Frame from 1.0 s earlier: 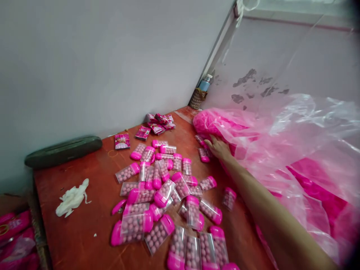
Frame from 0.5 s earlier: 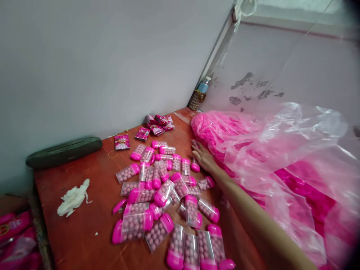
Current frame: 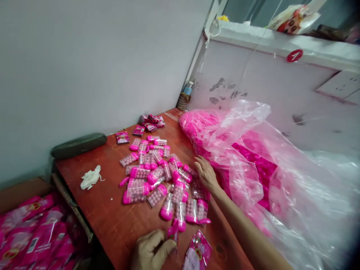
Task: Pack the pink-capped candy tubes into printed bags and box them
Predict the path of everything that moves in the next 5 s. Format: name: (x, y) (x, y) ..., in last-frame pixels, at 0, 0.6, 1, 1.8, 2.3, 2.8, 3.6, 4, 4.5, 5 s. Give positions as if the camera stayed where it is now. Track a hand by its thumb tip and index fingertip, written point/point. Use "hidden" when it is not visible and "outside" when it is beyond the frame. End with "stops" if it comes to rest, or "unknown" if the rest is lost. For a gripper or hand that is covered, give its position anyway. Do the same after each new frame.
pink printed bag: (173, 234) outside outside outside outside outside outside outside outside outside
pink-capped candy tube: hidden hidden hidden (191, 253) outside outside outside outside outside outside
left hand: (172, 240)/(167, 257) outside outside outside outside outside outside outside outside outside
right hand: (195, 163)/(192, 158) outside/(216, 252) outside (196, 252)/(188, 239) outside outside outside outside outside outside

